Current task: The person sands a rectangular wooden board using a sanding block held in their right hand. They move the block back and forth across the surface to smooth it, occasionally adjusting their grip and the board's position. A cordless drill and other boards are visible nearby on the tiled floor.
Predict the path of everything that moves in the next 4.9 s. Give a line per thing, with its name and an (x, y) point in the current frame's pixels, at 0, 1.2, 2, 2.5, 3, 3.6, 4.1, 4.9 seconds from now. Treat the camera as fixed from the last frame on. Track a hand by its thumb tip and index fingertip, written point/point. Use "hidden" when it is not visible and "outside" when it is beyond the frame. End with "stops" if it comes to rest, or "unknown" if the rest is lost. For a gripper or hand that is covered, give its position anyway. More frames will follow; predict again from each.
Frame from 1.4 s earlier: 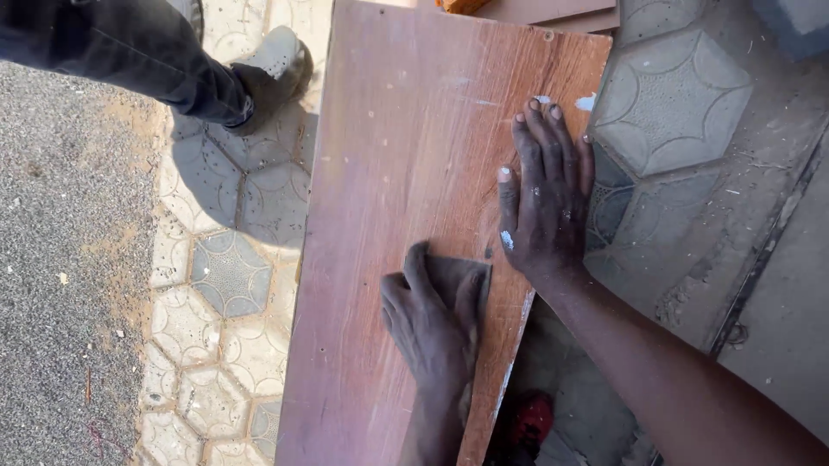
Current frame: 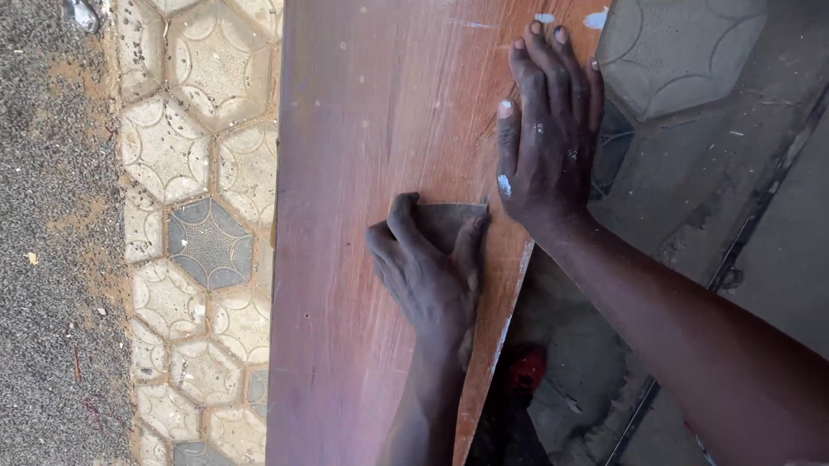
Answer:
dark grey square of sandpaper: (443, 249) (451, 193) (434, 193) (428, 198) (436, 263) (430, 279) (447, 271) (508, 72)
left hand: (483, 216)/(407, 198) (493, 167)/(426, 140) (475, 171)/(409, 137) (475, 167)/(405, 138) (436, 239)/(397, 199) (431, 254)/(396, 215) (402, 227)/(368, 194) (328, 208)/(271, 183)
right hand: (512, 102)/(509, 45) (509, 103)/(512, 47) (495, 107)/(507, 46) (505, 109)/(509, 53) (475, 116)/(511, 42) (425, 330)/(447, 257) (426, 302)/(448, 235) (456, 118)/(537, 22)

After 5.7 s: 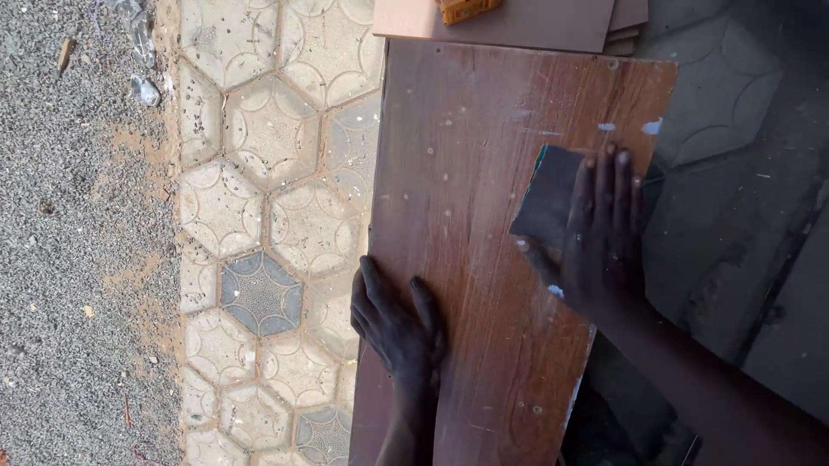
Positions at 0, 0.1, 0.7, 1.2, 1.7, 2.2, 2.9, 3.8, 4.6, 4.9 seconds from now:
dark grey square of sandpaper: (567, 201) (595, 79) (523, 315) (457, 260) (478, 276) (483, 219) (496, 234) (505, 242) (512, 255) (518, 113)
left hand: (414, 281)/(363, 260) (415, 281)/(366, 260) (414, 283)/(364, 263) (409, 288)/(360, 268) (501, 302)/(513, 257) (509, 247)/(515, 185) (527, 256)/(519, 195) (524, 272)/(538, 212) (528, 298)/(543, 223) (564, 158)/(558, 101)
right hand: (518, 239)/(589, 160) (535, 105)/(637, 27) (490, 328)/(531, 255) (451, 272)/(466, 206) unknown

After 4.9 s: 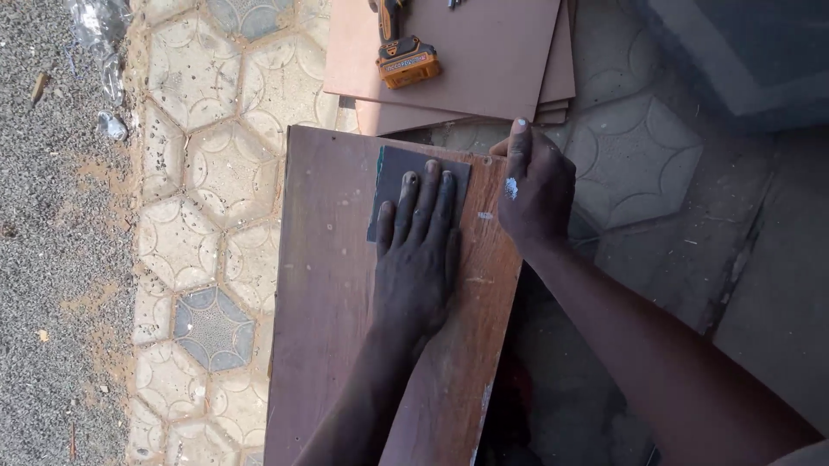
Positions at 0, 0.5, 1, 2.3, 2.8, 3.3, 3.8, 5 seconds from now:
dark grey square of sandpaper: (418, 199) (417, 295) (398, 333) (461, 299) (505, 231) (525, 177) (506, 268) hidden
left hand: (460, 242)/(454, 192) (430, 333)/(442, 270) (432, 355)/(427, 310) (491, 323)/(498, 273) (532, 276)/(533, 218) (552, 244)/(555, 185) (539, 290)/(546, 238) unknown
right hand: (531, 127)/(501, 157) (544, 116)/(513, 152) (537, 117)/(513, 148) (583, 122)/(507, 141) (610, 150)/(516, 157) (640, 146)/(546, 124) (641, 139)/(527, 142) unknown

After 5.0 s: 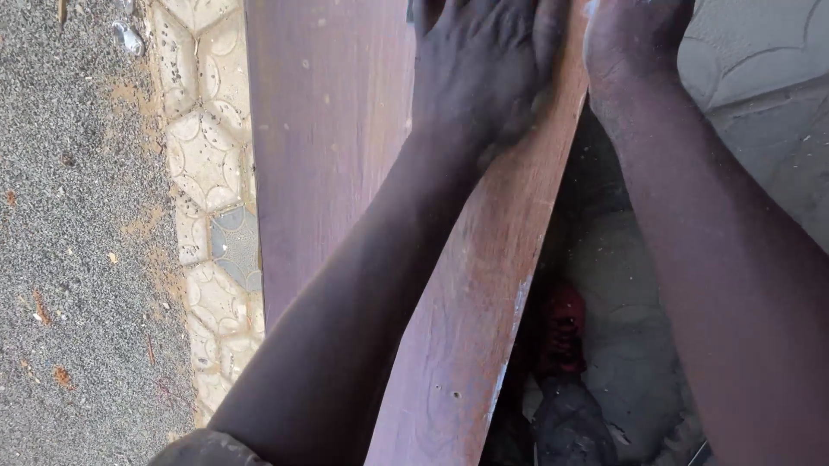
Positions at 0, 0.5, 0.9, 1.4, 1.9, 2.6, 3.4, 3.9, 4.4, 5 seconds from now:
dark grey square of sandpaper: hidden (441, 456) (420, 414) (385, 343) (462, 319) (534, 124) (537, 242) (537, 250) (523, 244) (621, 105)

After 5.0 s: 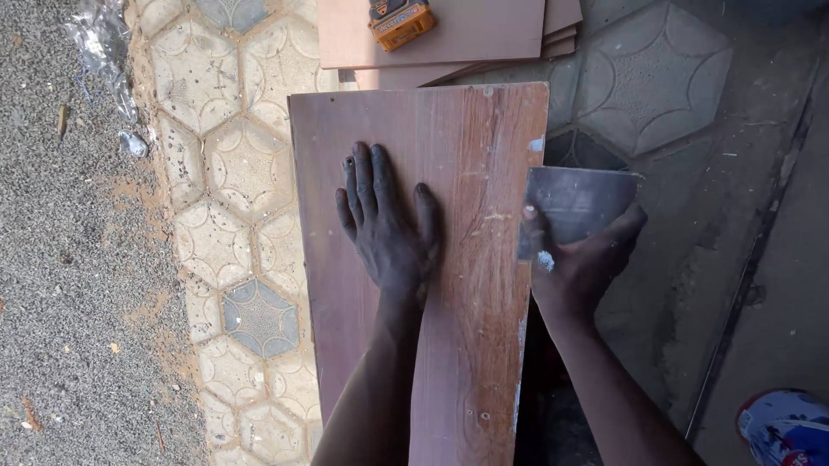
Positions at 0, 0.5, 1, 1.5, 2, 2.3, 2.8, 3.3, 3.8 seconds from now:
dark grey square of sandpaper: (575, 216) (578, 114) (585, 91) (582, 180) (583, 196) (589, 119) (578, 116) (634, 346) (459, 335)
left hand: (422, 190)/(374, 148) (418, 193)/(371, 155) (418, 191)/(371, 152) (420, 193)/(373, 155) (418, 194)/(373, 155) (417, 193)/(372, 155) (418, 194)/(375, 157) (508, 370)/(443, 295) (443, 354)/(439, 304)
right hand: (527, 208)/(630, 194) (529, 117)/(633, 93) (531, 90)/(625, 76) (530, 179)/(635, 166) (531, 196)/(637, 183) (534, 114)/(648, 95) (528, 116)/(630, 95) (655, 359)/(655, 367) (588, 268)/(582, 226)

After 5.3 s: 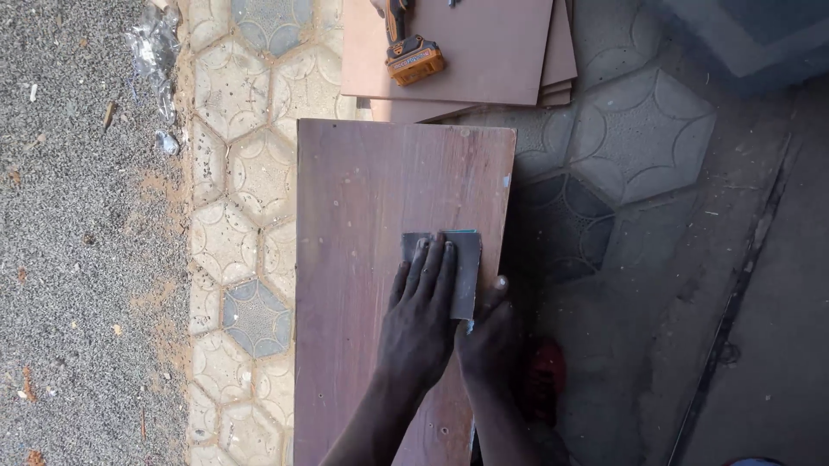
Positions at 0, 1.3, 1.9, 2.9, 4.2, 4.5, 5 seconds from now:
dark grey square of sandpaper: (438, 276) (448, 195) (458, 233) (497, 159) (454, 196) (443, 157) (378, 380)
left hand: (463, 315)/(451, 250) (472, 235)/(458, 171) (493, 274)/(466, 203) (515, 199)/(510, 128) (490, 231)/(462, 167) (477, 189)/(450, 129) (377, 402)/(370, 358)
right hand: (482, 290)/(497, 291) (487, 286)/(507, 253) (494, 292)/(509, 256) (493, 286)/(507, 252) (509, 290)/(513, 266) (504, 287)/(511, 262) (502, 293)/(507, 266)

